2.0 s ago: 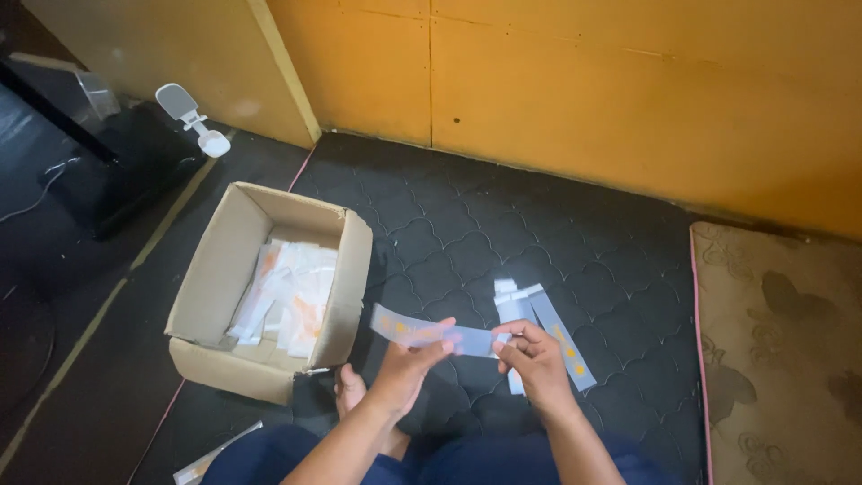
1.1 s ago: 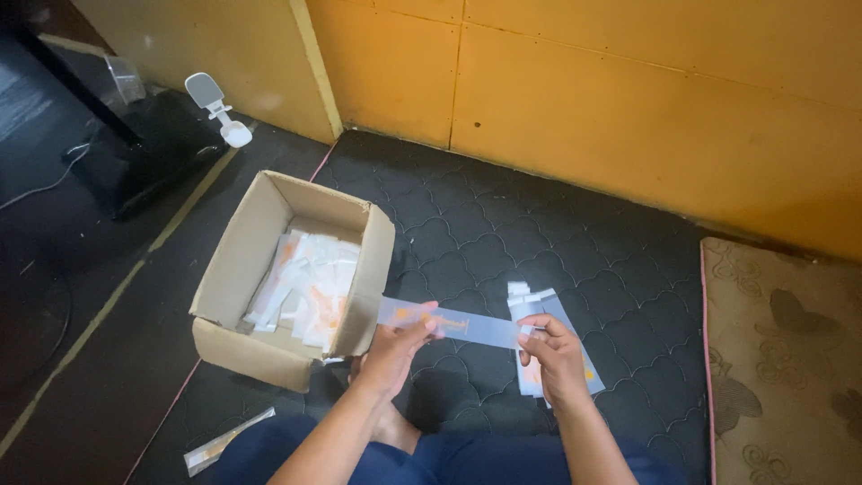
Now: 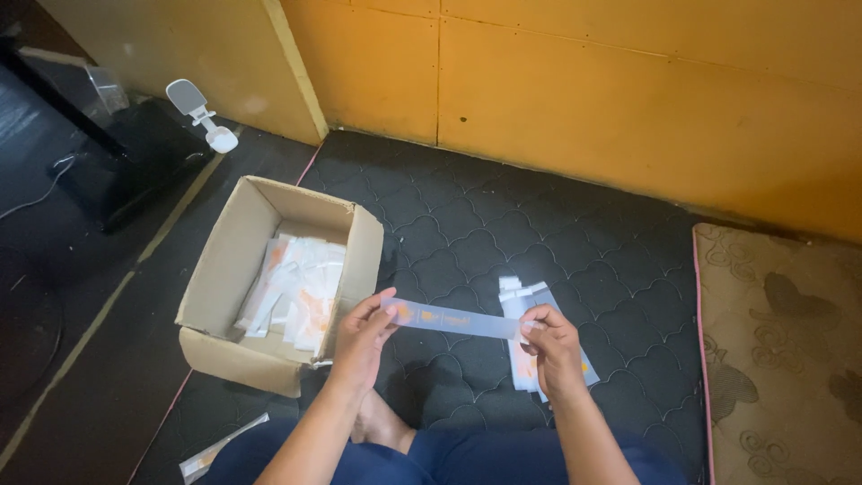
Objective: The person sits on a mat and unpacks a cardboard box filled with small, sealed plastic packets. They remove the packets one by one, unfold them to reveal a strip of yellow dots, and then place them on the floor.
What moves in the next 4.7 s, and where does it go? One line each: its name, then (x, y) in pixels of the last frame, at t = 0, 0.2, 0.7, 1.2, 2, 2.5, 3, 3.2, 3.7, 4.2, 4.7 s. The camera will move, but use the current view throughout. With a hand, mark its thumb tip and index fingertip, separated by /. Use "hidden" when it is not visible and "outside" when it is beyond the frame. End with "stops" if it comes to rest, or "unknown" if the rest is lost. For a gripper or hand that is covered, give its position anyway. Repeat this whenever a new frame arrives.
translucent plastic packet with orange print: (457, 321) (454, 318) (465, 323) (495, 344) (499, 347) (486, 332) (478, 324) (480, 323) (475, 320) (478, 323) (487, 315)
left hand: (393, 309)/(393, 291) (392, 309)/(392, 291) (399, 314)/(401, 298) (430, 333)/(435, 318) (436, 338)/(440, 323) (421, 324)/(425, 313) (412, 319)/(418, 308) (412, 320)/(418, 309) (408, 318)/(414, 306) (414, 323)/(418, 312) (432, 339)/(430, 323)
right hand: (523, 326)/(525, 328) (520, 325)/(521, 323) (503, 343)/(492, 309) (461, 349)/(457, 320) (460, 347)/(456, 329) (480, 333)/(475, 318) (503, 327)/(496, 310) (505, 325)/(501, 310) (521, 325)/(512, 309) (509, 325)/(506, 302) (508, 315)/(520, 284)

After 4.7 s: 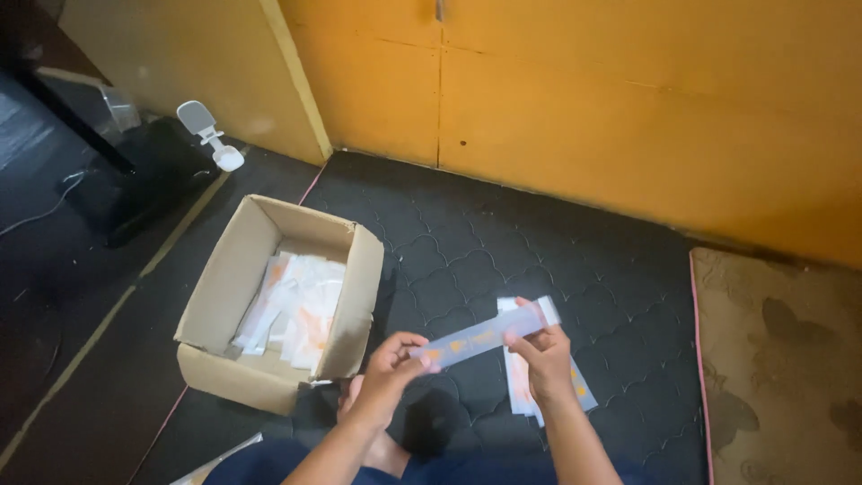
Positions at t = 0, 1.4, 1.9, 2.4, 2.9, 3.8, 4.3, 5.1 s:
translucent plastic packet with orange print: (485, 335) (472, 362) (476, 356) (474, 357) (471, 367) (475, 364) (482, 359) (479, 346)
left hand: (429, 360)/(428, 344) (471, 387)/(483, 368) (478, 334)/(495, 336) (471, 332)/(495, 333) (468, 339)/(486, 345) (476, 415)/(489, 389) (475, 418)/(495, 396) (472, 406)/(490, 395)
right hand: (505, 336)/(517, 305) (484, 320)/(484, 310) (491, 320)/(496, 324) (497, 314)/(491, 316) (489, 321)/(488, 325) (493, 309)/(491, 314) (502, 306)/(500, 310) (481, 336)/(478, 325)

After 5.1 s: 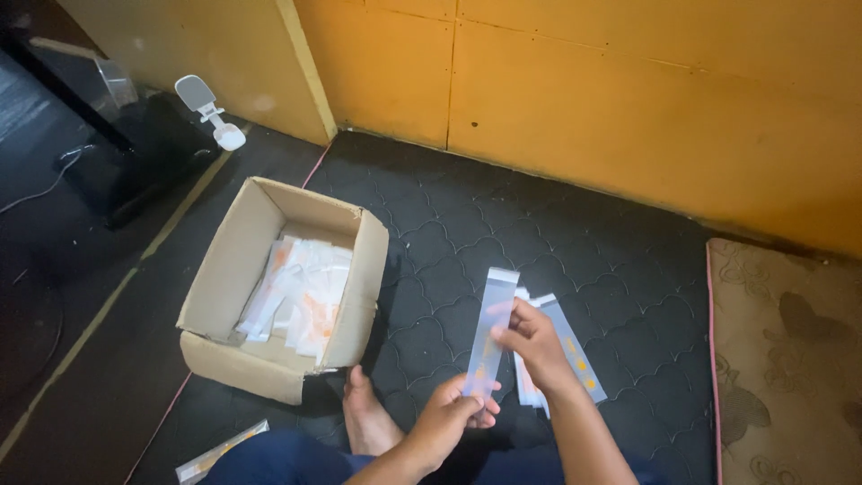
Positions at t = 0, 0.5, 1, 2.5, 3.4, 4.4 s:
translucent plastic packet with orange print: (489, 339) (488, 335) (488, 338) (498, 351) (497, 349) (551, 352)
left hand: (480, 400)/(497, 388) (478, 395)/(489, 380) (478, 397)/(491, 388) (488, 401)/(498, 393) (482, 406)/(498, 391) (529, 389)/(535, 391)
right hand: (492, 330)/(488, 318) (468, 369)/(454, 343) (470, 357)/(457, 341) (522, 309)/(492, 308) (513, 315)/(514, 284) (572, 323)/(573, 301)

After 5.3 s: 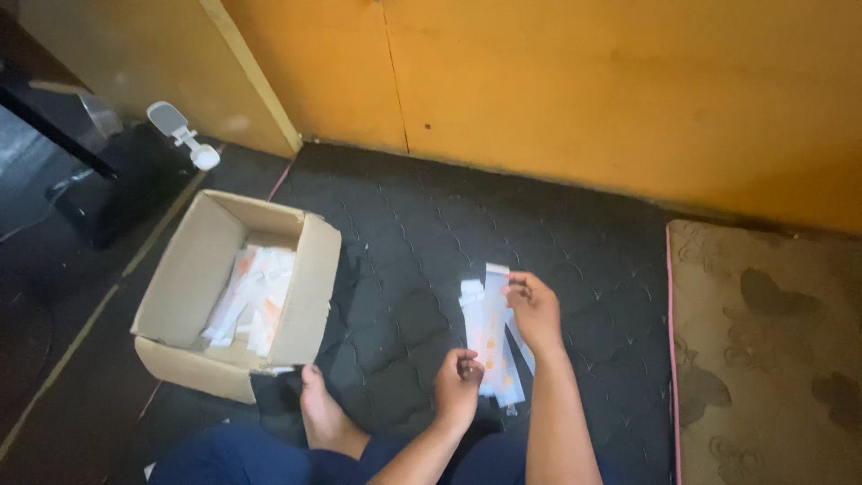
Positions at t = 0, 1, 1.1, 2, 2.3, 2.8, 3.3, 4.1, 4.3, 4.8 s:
translucent plastic packet with orange print: (493, 329) (482, 341) (482, 342) (485, 343) (486, 343) (480, 331) (476, 331) (476, 330) (477, 325) hidden
stack of translucent plastic packets: (488, 345) (488, 345) (488, 345) (488, 339) (489, 339) (487, 334) (484, 333) (482, 330) (483, 325) (484, 318)
translucent plastic packet with orange print: (521, 346) (521, 346) (521, 346) hidden hidden hidden (503, 334) (513, 316) (505, 317) (501, 308)
left hand: (476, 368)/(477, 358) (480, 377)/(478, 373) (480, 378)/(478, 374) (501, 368)/(466, 344) (503, 367)/(468, 341) (509, 374)/(465, 337) (491, 362)/(464, 339) (487, 360)/(467, 340) (481, 338)/(466, 336) (498, 335)/(469, 329)
right hand: (506, 291)/(502, 283) (499, 298)/(487, 287) (499, 298)/(487, 287) (511, 314)/(517, 302) (511, 316)/(515, 306) (503, 315)/(502, 308) (509, 312)/(503, 310) (526, 290)/(523, 280) (514, 291)/(513, 278) (506, 284)/(509, 273)

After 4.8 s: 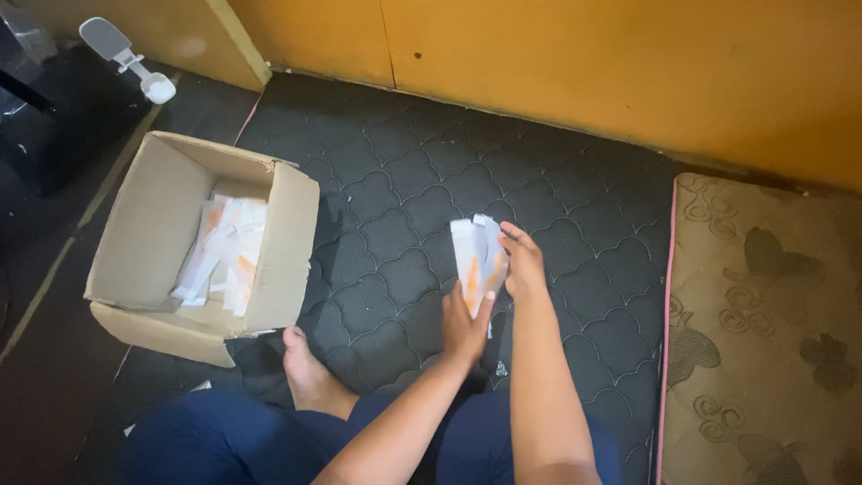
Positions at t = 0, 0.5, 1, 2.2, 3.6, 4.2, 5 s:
left hand: (490, 292)/(459, 284) (487, 306)/(477, 301) (476, 308)/(455, 289) (492, 321)/(476, 279) (498, 315)/(461, 270) (384, 376)/(371, 317) (221, 310)/(218, 283)
right hand: (500, 238)/(504, 225) (489, 246)/(493, 231) (486, 249)/(494, 234) (466, 250)/(478, 230) (467, 252)/(479, 228) (413, 289)/(415, 259) (307, 307)/(302, 279)

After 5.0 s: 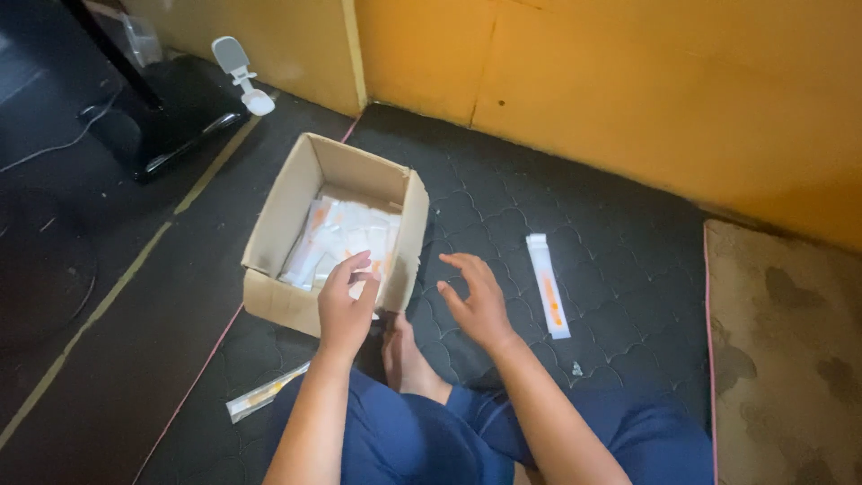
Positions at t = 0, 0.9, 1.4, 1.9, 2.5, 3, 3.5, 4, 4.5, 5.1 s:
pile of white and orange plastic packets: (353, 247) (353, 247) (351, 255) (357, 254) (353, 259) stops
left hand: (374, 276)/(367, 255) (379, 269)/(352, 253) (379, 276)/(344, 257) (366, 276)/(349, 269) (364, 278)/(333, 267) (366, 280)/(339, 278) (374, 291)/(351, 288) (355, 291)/(352, 292) (353, 284)/(349, 282) (355, 280)/(349, 274)
right hand: (442, 282)/(441, 257) (353, 238)/(348, 223) (364, 259)/(361, 240) (354, 253)/(358, 228) (370, 235)/(369, 218) (373, 234)/(374, 219) (362, 241)/(369, 224) (366, 239)/(371, 228) (347, 238)/(367, 229) (346, 238)/(366, 227)

